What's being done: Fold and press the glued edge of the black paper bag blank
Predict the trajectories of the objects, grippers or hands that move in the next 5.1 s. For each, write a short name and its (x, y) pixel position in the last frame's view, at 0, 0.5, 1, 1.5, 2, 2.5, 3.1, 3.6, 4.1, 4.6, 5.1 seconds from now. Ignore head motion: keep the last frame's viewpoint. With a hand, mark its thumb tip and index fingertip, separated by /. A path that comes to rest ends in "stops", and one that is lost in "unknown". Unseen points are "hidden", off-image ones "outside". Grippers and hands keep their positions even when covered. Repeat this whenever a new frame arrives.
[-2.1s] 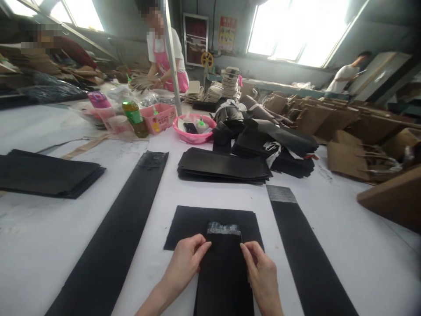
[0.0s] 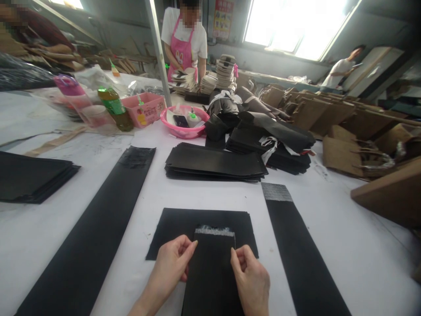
black paper bag blank with glued edge: (212, 276) (213, 275) (212, 276) (212, 277) (212, 278) (212, 279) (212, 281) (214, 284) (213, 289) (212, 292) (211, 293)
left hand: (198, 240)/(190, 258) (198, 239)/(190, 254) (197, 239)/(190, 255) (199, 239)/(190, 255) (200, 238)/(190, 254) (198, 239)/(191, 254) (197, 240)/(191, 254) (194, 243)/(189, 251) (204, 250)/(214, 239) (202, 248)/(211, 236) (204, 243)/(210, 240)
right hand: (233, 249)/(236, 263) (231, 250)/(235, 261) (232, 250)/(236, 262) (233, 250)/(235, 262) (233, 248)/(236, 261) (232, 249)/(235, 261) (233, 249)/(236, 261) (234, 250)/(236, 256) (235, 248)/(238, 253) (226, 249)/(218, 246) (220, 235)/(216, 226)

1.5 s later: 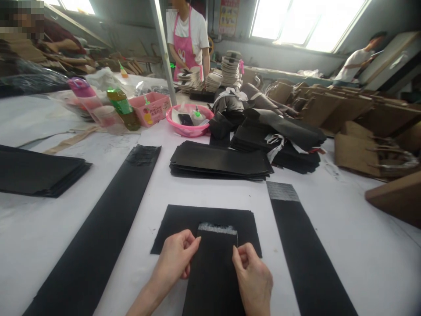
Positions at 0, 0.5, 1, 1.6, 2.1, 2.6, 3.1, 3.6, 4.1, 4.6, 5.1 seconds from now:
black paper bag blank with glued edge: (214, 274) (214, 275) (215, 275) (215, 277) (216, 281) (215, 285) (214, 288) stops
left hand: (202, 236)/(193, 251) (203, 235)/(193, 250) (201, 236)/(195, 250) (200, 237)/(194, 250) (197, 239)/(192, 247) (207, 247)/(217, 237) (205, 245)/(214, 234) (207, 240)/(213, 237) (207, 235)/(209, 236) (209, 234)/(217, 229) (209, 236)/(217, 229)
right hand: (236, 248)/(238, 261) (236, 246)/(239, 260) (235, 247)/(238, 259) (236, 247)/(239, 259) (237, 248)/(239, 254) (238, 247)/(241, 252) (229, 247)/(221, 244) (223, 232)/(219, 224) (222, 230)/(220, 230) (221, 231)/(220, 234) (222, 232)/(222, 236)

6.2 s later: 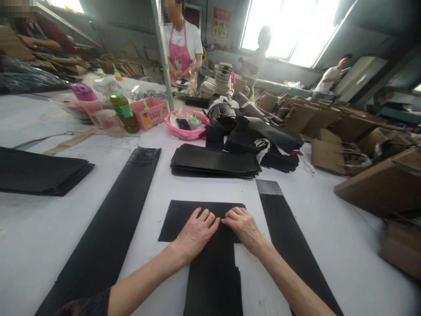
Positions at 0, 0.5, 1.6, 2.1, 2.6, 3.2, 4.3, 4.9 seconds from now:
left hand: (210, 226)/(220, 219) (211, 227)/(222, 220) (211, 227)/(226, 220) (213, 227)/(227, 220) (212, 226)/(224, 219) (207, 222)/(214, 221) (200, 223)/(207, 219) (191, 224)/(202, 219)
right hand: (225, 223)/(225, 224) (229, 225)/(227, 224) (234, 225)/(231, 227) (241, 221)/(232, 219) (241, 226)/(230, 223) (225, 230)/(217, 218) (220, 228)/(210, 219) (221, 228)/(209, 219)

